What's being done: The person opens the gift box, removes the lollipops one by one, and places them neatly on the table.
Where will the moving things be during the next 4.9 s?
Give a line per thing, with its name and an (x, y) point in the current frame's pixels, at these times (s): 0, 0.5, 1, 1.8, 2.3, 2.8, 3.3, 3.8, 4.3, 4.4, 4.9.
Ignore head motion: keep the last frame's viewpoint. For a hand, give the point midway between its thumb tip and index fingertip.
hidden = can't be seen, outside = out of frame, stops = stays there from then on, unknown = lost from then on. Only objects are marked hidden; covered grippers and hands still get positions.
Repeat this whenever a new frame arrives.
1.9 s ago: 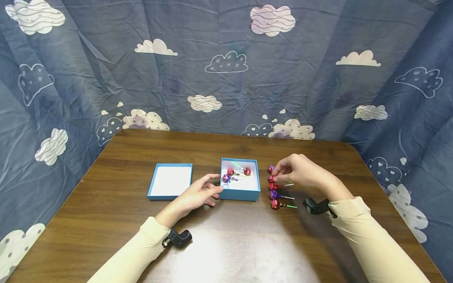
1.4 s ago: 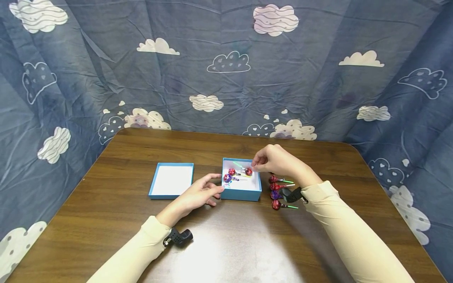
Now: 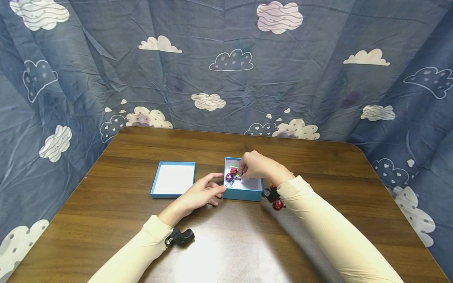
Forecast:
purple lollipop with white stick: (230, 178) (230, 178) (230, 177) (234, 171) (241, 167) (249, 161) (260, 160) (270, 159) (284, 160) (287, 161) (298, 166)
right hand: (249, 177) (248, 180) (247, 181) (252, 174) (259, 171) (267, 166) (277, 164) (287, 164) (300, 165) (301, 166) (312, 171)

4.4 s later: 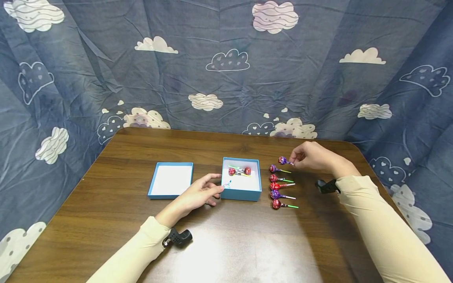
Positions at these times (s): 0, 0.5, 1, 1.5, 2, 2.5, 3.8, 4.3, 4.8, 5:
purple lollipop with white stick: (284, 160) (295, 166) (301, 172) stops
right hand: (299, 165) (309, 171) (316, 176) (315, 176) (314, 176) (313, 177) (295, 160) (266, 160) (244, 173) (242, 175)

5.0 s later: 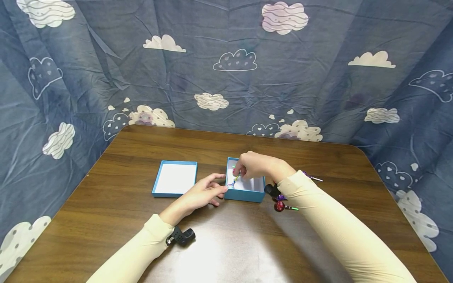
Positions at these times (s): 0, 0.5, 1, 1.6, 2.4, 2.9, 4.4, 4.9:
blue and white lollipop: (231, 186) (231, 186) (233, 186) (233, 184) (237, 174) (250, 167) (298, 175) (305, 182)
right hand: (246, 176) (247, 181) (250, 184) (252, 183) (258, 174) (271, 169) (315, 180) (323, 186)

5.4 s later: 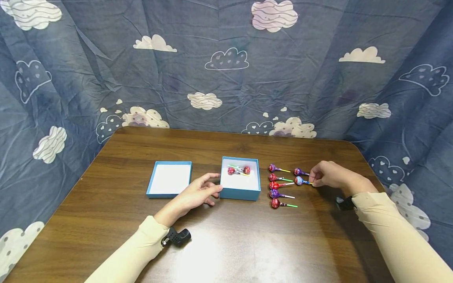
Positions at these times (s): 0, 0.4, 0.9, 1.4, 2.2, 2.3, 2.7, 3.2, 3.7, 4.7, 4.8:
right hand: (318, 184) (317, 184) (317, 185) (317, 180) (292, 166) (287, 165) (272, 162) (255, 165) (248, 170) (246, 177) (245, 177)

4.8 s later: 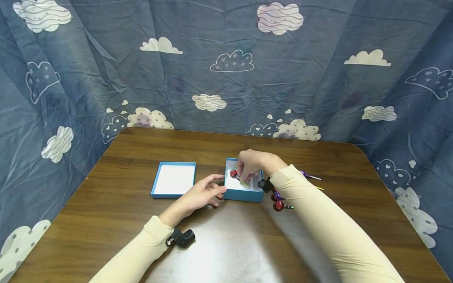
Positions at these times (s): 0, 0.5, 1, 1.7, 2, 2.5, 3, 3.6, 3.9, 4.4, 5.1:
red lollipop with yellow stick: (234, 174) (234, 173) (233, 175) (230, 175) (231, 173) (238, 164) (256, 158) (283, 162) (293, 170) (302, 183) (304, 192)
right hand: (250, 179) (249, 182) (249, 182) (247, 179) (247, 177) (255, 169) (271, 165) (297, 170) (306, 177) (315, 188) (318, 196)

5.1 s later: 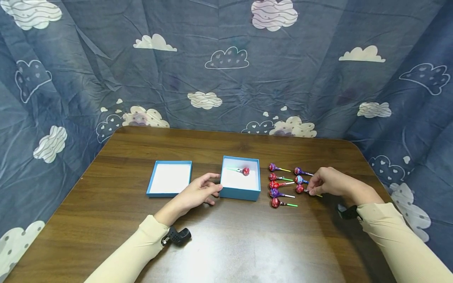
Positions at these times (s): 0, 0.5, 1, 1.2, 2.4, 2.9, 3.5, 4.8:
red lollipop with green stick: (246, 171) (246, 171) (246, 171) (246, 171) (246, 171) (246, 171) (244, 172) (242, 180)
right hand: (314, 193) (313, 193) (314, 193) (315, 193) (295, 174) (259, 166) (251, 170) (243, 175)

